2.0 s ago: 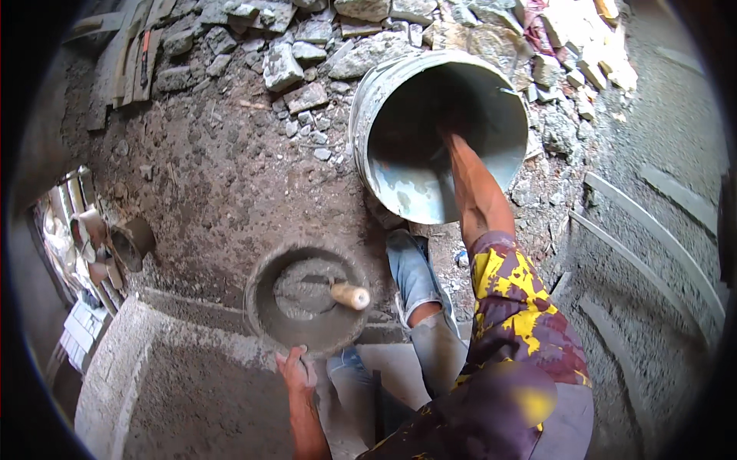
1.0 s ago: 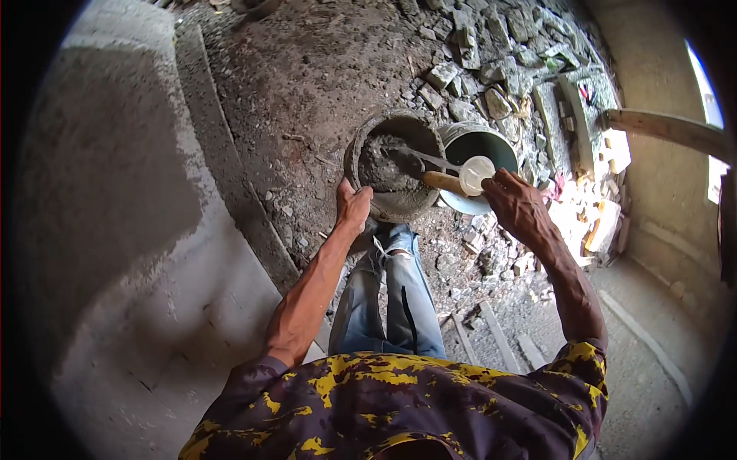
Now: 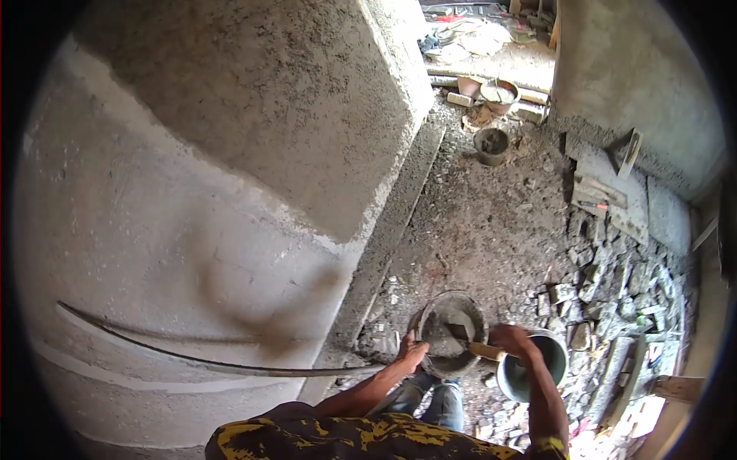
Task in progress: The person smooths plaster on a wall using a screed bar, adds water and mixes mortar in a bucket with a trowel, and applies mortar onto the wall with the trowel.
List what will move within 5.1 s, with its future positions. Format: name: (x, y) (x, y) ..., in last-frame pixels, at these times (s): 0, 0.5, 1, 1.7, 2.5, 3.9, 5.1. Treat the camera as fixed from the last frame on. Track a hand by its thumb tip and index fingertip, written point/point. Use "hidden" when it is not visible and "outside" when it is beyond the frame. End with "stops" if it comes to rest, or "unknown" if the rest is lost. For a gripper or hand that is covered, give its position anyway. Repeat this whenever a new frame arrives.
gray mortar bucket: (450, 332) (445, 337) (410, 347) (418, 318) (369, 284) (388, 241) (398, 222)
wooden-handled trowel: (469, 343) (460, 305) (429, 362) (431, 320) (384, 295) (399, 245) (400, 203)
left hand: (427, 345)/(421, 334) (425, 357)/(419, 346) (396, 372)/(395, 365) (400, 342)/(399, 333) (355, 308)/(354, 299) (380, 271)/(372, 264) (390, 248)/(382, 240)
right hand: (495, 339)/(494, 335) (472, 322)/(476, 318) (436, 364)/(449, 370) (447, 333)/(451, 330) (394, 302)/(396, 301) (413, 246)/(415, 245) (417, 198)/(420, 196)

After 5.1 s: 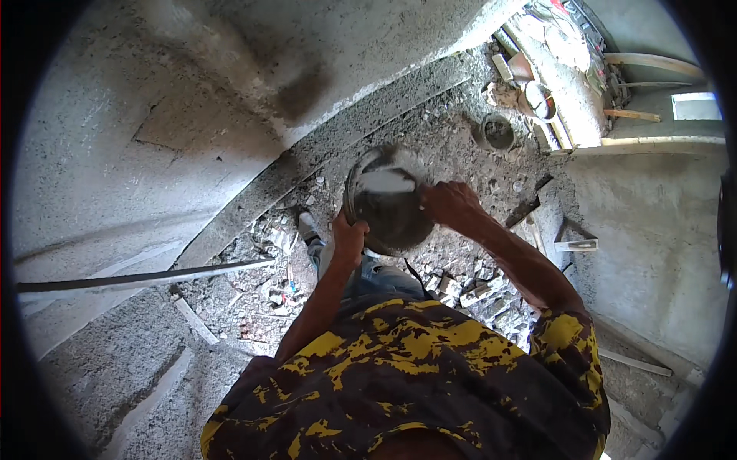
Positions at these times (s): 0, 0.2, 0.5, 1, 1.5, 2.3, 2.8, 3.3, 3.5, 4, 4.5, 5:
gray mortar bucket: (389, 200) (375, 194) (343, 179) (308, 177) (317, 189) (397, 203) (425, 205) (430, 209) (426, 210) (430, 211) (405, 188) (298, 170)
wooden-handled trowel: (408, 187) (402, 190) (364, 197) (333, 146) (347, 185) (421, 189) (439, 214) (441, 211) (458, 202) (431, 231) (425, 221) (529, 309)
left hand: (365, 225)/(360, 204) (351, 220)/(349, 201) (313, 207)/(313, 193) (282, 197)/(282, 186) (291, 215)/(292, 194) (367, 228)/(366, 203) (398, 225)/(396, 207) (401, 229)/(401, 209) (396, 228)/(395, 210) (397, 231)/(399, 218) (372, 208)/(372, 183) (263, 192)/(265, 165)
right hand: (429, 203)/(433, 198) (409, 208)/(411, 209) (376, 209)/(378, 211) (349, 171)/(355, 163) (359, 199)/(364, 200) (434, 213)/(435, 212) (441, 232)/(444, 238) (448, 235)/(451, 233) (465, 220)/(467, 216) (438, 246)/(441, 252) (429, 252)/(427, 254) (506, 291)/(502, 296)

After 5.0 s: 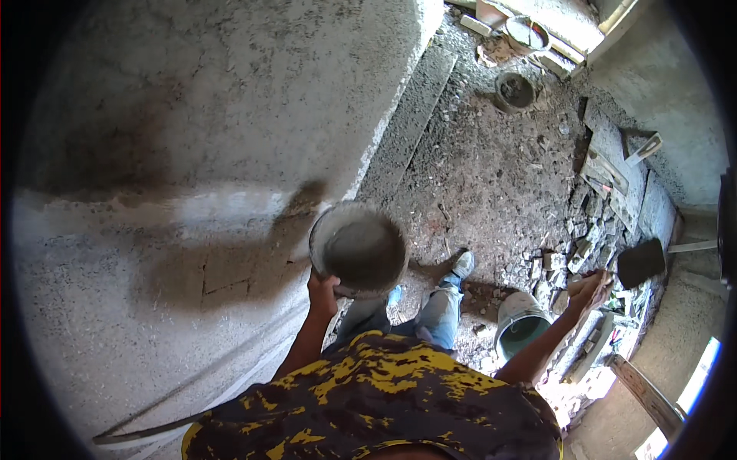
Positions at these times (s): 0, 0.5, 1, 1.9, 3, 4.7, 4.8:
gray mortar bucket: (358, 248) (313, 284) (391, 265) (369, 249) (395, 251) (370, 281) (392, 280)
wooden-handled trowel: (624, 271) (294, 216) (414, 255) (571, 252) (414, 266) (385, 284) (411, 290)
left hand: (337, 282)/(328, 258) (305, 314)/(294, 296) (368, 297)/(365, 281) (344, 282)/(340, 259) (371, 285)/(364, 264) (351, 308)/(343, 291) (368, 313)/(359, 299)
right hand: (596, 265)/(595, 269) (297, 258)/(307, 244) (426, 280)/(430, 277) (540, 258)/(543, 259) (427, 285)/(432, 284) (398, 293)/(398, 285) (415, 306)/(420, 304)

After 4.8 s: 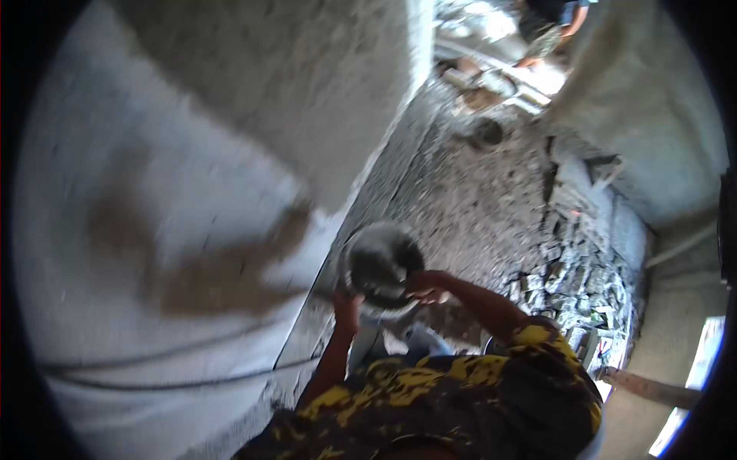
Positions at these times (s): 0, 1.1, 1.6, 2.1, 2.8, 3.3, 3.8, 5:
gray mortar bucket: (381, 266) (302, 298) (318, 297) (377, 270) (308, 303) (295, 300) (364, 288) (349, 270)
wooden-handled trowel: (397, 282) (328, 192) (340, 293) (392, 281) (492, 279) (302, 249) (391, 297) (374, 288)
left hand: (357, 298)/(349, 286) (282, 328)/(272, 310) (300, 317)/(295, 301) (348, 306)/(345, 292) (289, 327)/(283, 310) (286, 328)/(276, 313) (349, 310)/(347, 307) (330, 291)/(330, 284)
right hand: (402, 296)/(406, 296) (327, 237)/(330, 236) (356, 303)/(357, 299) (409, 306)/(402, 302) (455, 276)/(455, 277) (319, 282)/(325, 273) (437, 272)/(440, 264) (594, 122)/(602, 109)

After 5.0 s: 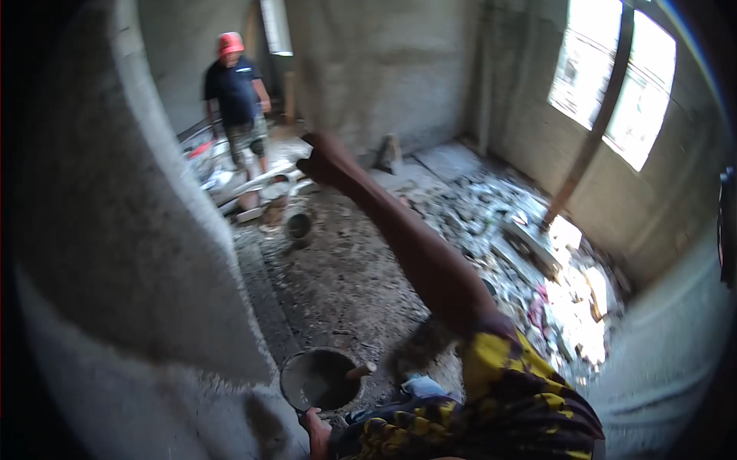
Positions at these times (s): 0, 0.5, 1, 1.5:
gray mortar bucket: (322, 382) (326, 389) (346, 351) (379, 342)
wooden-handled trowel: (349, 375) (351, 380) (369, 344) (393, 331)
left hand: (327, 405)/(322, 402) (319, 416)/(313, 416) (341, 383)/(334, 384) (385, 369)/(367, 366)
right hand: (323, 153)/(324, 139) (412, 375)/(413, 372) (415, 294)/(412, 295) (401, 334)/(412, 333)

